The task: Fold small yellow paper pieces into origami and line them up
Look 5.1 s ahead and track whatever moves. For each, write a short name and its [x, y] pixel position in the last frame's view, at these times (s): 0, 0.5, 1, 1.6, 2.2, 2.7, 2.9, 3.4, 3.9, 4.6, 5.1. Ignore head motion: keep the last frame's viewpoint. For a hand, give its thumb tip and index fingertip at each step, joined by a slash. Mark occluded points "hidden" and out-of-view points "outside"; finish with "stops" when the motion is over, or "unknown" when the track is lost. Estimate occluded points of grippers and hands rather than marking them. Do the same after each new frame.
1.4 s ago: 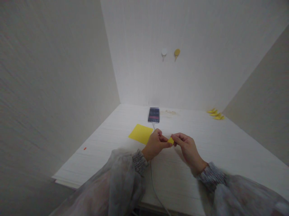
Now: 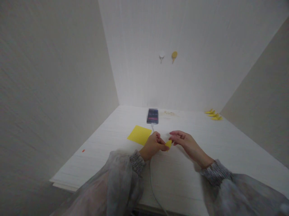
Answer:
yellow origami paper crane: [169, 143] [166, 138] [167, 133] [168, 132] stops
left hand: [169, 149]/[160, 139] [168, 143]/[158, 136] [168, 137]/[164, 133] [167, 136]/[164, 132] [169, 138]/[167, 134] [170, 139]/[167, 136] [170, 139]/[167, 137] [170, 139]/[167, 135] [168, 137]/[166, 134] [168, 136]/[160, 132] [169, 139]/[167, 133]
right hand: [173, 136]/[171, 134] [174, 133]/[173, 131] [170, 138]/[171, 132] [170, 136]/[171, 135] [170, 136]/[169, 137] [170, 137]/[170, 139] [169, 139]/[170, 140] [168, 141]/[170, 140] [171, 138]/[170, 137] [171, 138]/[173, 134] [173, 137]/[174, 133]

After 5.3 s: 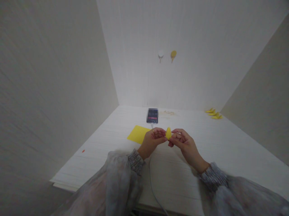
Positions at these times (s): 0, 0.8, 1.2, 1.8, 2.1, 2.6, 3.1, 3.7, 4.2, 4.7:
left hand: [168, 139]/[166, 133] [168, 141]/[168, 137] [167, 140]/[167, 138] [168, 140]/[162, 136] [168, 140]/[160, 137] [167, 138]/[158, 136] [170, 137]/[171, 135] [168, 136]/[168, 135] [168, 139]/[165, 135] [169, 141]/[168, 139]
right hand: [172, 138]/[173, 133] [171, 140]/[172, 139] [173, 142]/[172, 142] [170, 142]/[172, 134] [170, 140]/[170, 138] [169, 139]/[168, 138] [170, 138]/[170, 142] [170, 138]/[171, 136] [170, 139]/[170, 135] [172, 140]/[173, 139]

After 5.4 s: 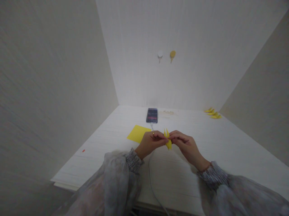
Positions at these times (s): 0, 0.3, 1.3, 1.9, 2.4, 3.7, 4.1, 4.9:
yellow origami paper crane: [168, 139] [167, 136] [167, 137] [168, 144] [168, 147] stops
left hand: [168, 142]/[165, 140] [168, 141]/[161, 134] [167, 138]/[164, 134] [170, 142]/[166, 144] [170, 144]/[166, 146] [171, 147]/[169, 147] [168, 144]/[168, 144] [170, 144]/[169, 145]
right hand: [172, 140]/[170, 140] [169, 139]/[171, 133] [170, 137]/[176, 131] [168, 139]/[169, 141] [169, 140]/[169, 144] [171, 137]/[172, 144] [167, 140]/[168, 143] [169, 139]/[171, 144]

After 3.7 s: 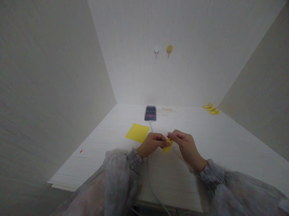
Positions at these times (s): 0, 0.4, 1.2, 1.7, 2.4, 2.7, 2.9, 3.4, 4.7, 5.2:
yellow origami paper crane: [168, 146] [166, 143] [167, 144] [165, 134] [167, 135] [166, 139] [164, 135] [165, 137] [163, 142] [163, 141]
left hand: [170, 144]/[168, 144] [167, 141]/[167, 141] [169, 141]/[168, 142] [167, 137]/[166, 138] [166, 138]/[164, 136] [168, 141]/[169, 139] [167, 138]/[164, 137] [167, 139]/[165, 139] [167, 141]/[166, 142] [168, 136]/[168, 138]
right hand: [169, 134]/[171, 140] [166, 137]/[167, 141] [168, 136]/[170, 141] [166, 135]/[165, 136] [169, 137]/[167, 140] [166, 140]/[163, 141] [167, 137]/[165, 139] [170, 134]/[168, 134] [171, 140]/[169, 140] [171, 139]/[167, 138]

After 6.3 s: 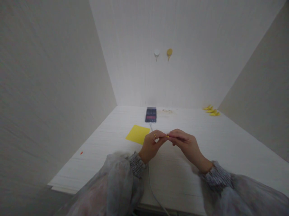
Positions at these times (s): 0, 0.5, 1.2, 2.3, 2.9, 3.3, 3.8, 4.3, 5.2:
left hand: [167, 138]/[168, 139] [168, 138]/[168, 139] [168, 139]/[167, 139] [167, 138]/[166, 138] [168, 136]/[167, 140] [166, 137]/[166, 141] [167, 142]/[164, 146] [168, 140]/[165, 145] [167, 138]/[165, 144]
right hand: [170, 139]/[168, 137] [170, 138]/[169, 139] [173, 135]/[173, 138] [170, 136]/[168, 135] [172, 138]/[172, 140] [174, 136]/[169, 134] [169, 141]/[168, 149] [170, 139]/[171, 148] [173, 137]/[175, 149]

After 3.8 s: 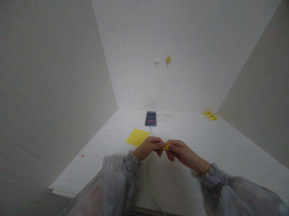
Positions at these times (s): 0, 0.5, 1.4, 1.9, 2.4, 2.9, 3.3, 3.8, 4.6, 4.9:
yellow origami paper crane: [167, 145] [168, 145] [169, 143] stops
right hand: [168, 143]/[167, 151] [169, 141]/[170, 150] [172, 139]/[174, 151] [173, 139]/[175, 150] [172, 139]/[175, 151] [172, 139]/[173, 149] [172, 138]/[175, 150] [173, 138]/[174, 149] [174, 138]/[176, 150] [174, 139]/[175, 152]

